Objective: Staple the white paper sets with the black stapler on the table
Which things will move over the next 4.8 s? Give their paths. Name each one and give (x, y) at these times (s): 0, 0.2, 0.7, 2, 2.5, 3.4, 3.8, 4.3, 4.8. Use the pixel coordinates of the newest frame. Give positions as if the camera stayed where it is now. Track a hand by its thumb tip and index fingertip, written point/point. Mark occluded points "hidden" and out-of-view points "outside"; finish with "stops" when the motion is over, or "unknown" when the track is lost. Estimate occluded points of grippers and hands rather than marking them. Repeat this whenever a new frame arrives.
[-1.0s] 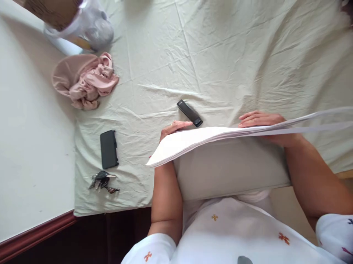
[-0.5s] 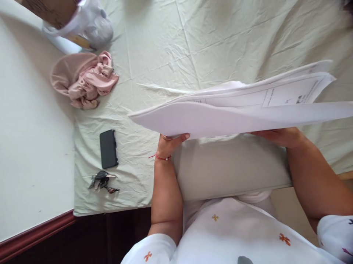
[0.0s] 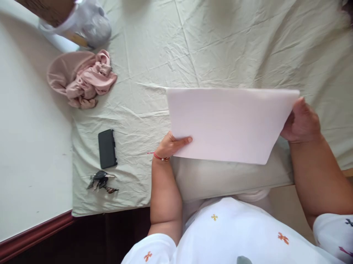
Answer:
stack of white paper sheets: (227, 125) (229, 145) (235, 154) (250, 141) (250, 140) (250, 137) (249, 138) (251, 139) (248, 132)
black stapler: (187, 110) (187, 110) (187, 110) (189, 111) (188, 110) (188, 111) (187, 111) (186, 109) (181, 105)
left hand: (192, 139)/(194, 134) (196, 150)/(196, 149) (203, 154)/(201, 154) (193, 121)/(191, 115) (195, 122)/(195, 116) (192, 122)/(196, 116) (192, 122)/(195, 115) (188, 121)/(191, 114) (168, 118)/(182, 123)
right hand: (296, 98)/(268, 98) (295, 102)/(260, 115) (251, 133)/(245, 134) (264, 120)/(265, 123) (263, 121)/(265, 122) (264, 119)/(266, 121) (264, 119)/(266, 120) (264, 121)/(266, 122) (270, 117)/(273, 116)

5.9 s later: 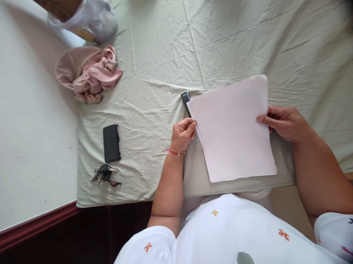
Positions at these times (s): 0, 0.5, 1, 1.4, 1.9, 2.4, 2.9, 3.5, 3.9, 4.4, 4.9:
left hand: (198, 121)/(196, 127) (198, 118)/(192, 125) (198, 121)/(195, 128) (198, 120)/(185, 120) (198, 119)/(192, 119) (201, 120)/(200, 124) (203, 120)/(200, 125) (200, 118)/(197, 126) (197, 118)/(197, 125) (199, 118)/(196, 123) (196, 117)/(191, 123)
right hand: (256, 118)/(258, 123) (254, 120)/(252, 118) (254, 119)/(251, 116) (256, 119)/(252, 113) (256, 119)/(254, 114) (258, 118)/(256, 111) (260, 116)/(258, 109) (259, 115)/(256, 109) (258, 115)/(255, 110) (256, 115)/(255, 112) (257, 114)/(255, 109)

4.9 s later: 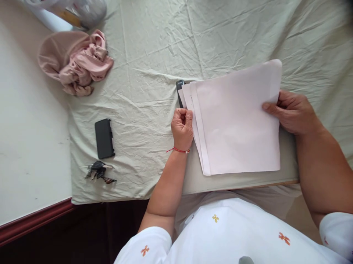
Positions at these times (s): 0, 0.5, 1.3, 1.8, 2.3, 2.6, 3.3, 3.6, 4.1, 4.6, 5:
stack of white paper sheets: (234, 121) (234, 121) (233, 121) (233, 122) (231, 123) (232, 123) (233, 122) (232, 123) (222, 121) (185, 77) (218, 77)
left hand: (193, 110)/(188, 117) (188, 108)/(182, 113) (194, 111)/(187, 125) (202, 115)/(199, 111) (200, 115)/(199, 111) (198, 113)/(199, 110) (207, 118)/(203, 114) (207, 118)/(202, 114) (199, 114)/(195, 108) (163, 105)/(171, 101) (188, 110)/(185, 103)
right hand: (261, 107)/(258, 102) (262, 106)/(258, 101) (261, 107)/(257, 98) (262, 108)/(257, 101) (260, 104)/(265, 105) (260, 104)/(268, 104) (261, 102)/(267, 104) (261, 103)/(265, 105) (257, 106)/(260, 107) (269, 127)/(243, 110) (251, 122)/(253, 106)

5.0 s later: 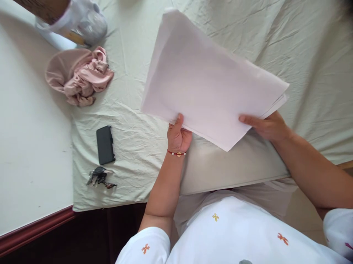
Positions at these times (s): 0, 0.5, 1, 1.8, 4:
stack of white paper sheets: (207, 82) (233, 80) (236, 96) (240, 131) (234, 155)
left hand: (182, 113)/(179, 107) (184, 122)/(175, 112) (185, 126)/(179, 118) (191, 128)/(191, 121) (204, 151)/(199, 153)
right hand: (240, 121)/(241, 107) (280, 101)/(294, 93) (263, 114)/(271, 106) (256, 117)/(248, 113) (241, 138)/(240, 138)

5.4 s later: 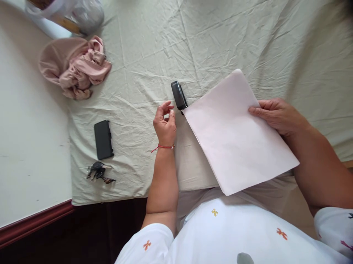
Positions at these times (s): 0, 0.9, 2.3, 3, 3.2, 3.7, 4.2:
stack of white paper sheets: (238, 133) (237, 131) (237, 134) (232, 124) (232, 120) (229, 122) (230, 118)
black stapler: (179, 96) (180, 97) (182, 98) (176, 89) stops
left hand: (176, 109)/(172, 103) (183, 109)/(183, 102) (183, 109)/(182, 102) (154, 106)/(175, 114) (171, 107)/(184, 124) (199, 120)/(195, 122) (188, 110)/(186, 116)
right hand: (247, 111)/(242, 112) (246, 110)/(240, 112) (245, 113)/(242, 115) (251, 109)/(247, 109) (253, 105)/(249, 105) (248, 106)/(246, 102) (248, 106)/(248, 104)

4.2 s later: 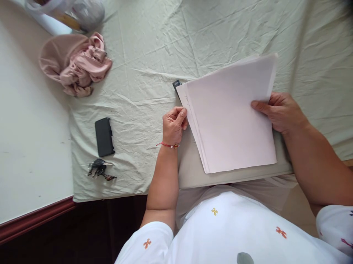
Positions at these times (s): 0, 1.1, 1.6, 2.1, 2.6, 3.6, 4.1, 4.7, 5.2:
stack of white paper sheets: (231, 116) (230, 116) (231, 115) (230, 115) (230, 120) (233, 125) (210, 93) (220, 80) (241, 80)
left hand: (189, 107)/(186, 114) (189, 108)/(186, 110) (188, 109)/(172, 106) (189, 109)/(171, 109) (186, 107)/(187, 114) (208, 123)/(205, 114) (181, 106)/(177, 101) (186, 109)/(177, 101) (186, 115)/(178, 113)
right hand: (249, 104)/(249, 102) (250, 104)/(250, 102) (250, 104)/(250, 101) (251, 104)/(250, 102) (249, 108)/(247, 107) (249, 113)/(247, 111) (277, 89)/(250, 102) (250, 109)/(257, 91) (271, 102)/(280, 94)

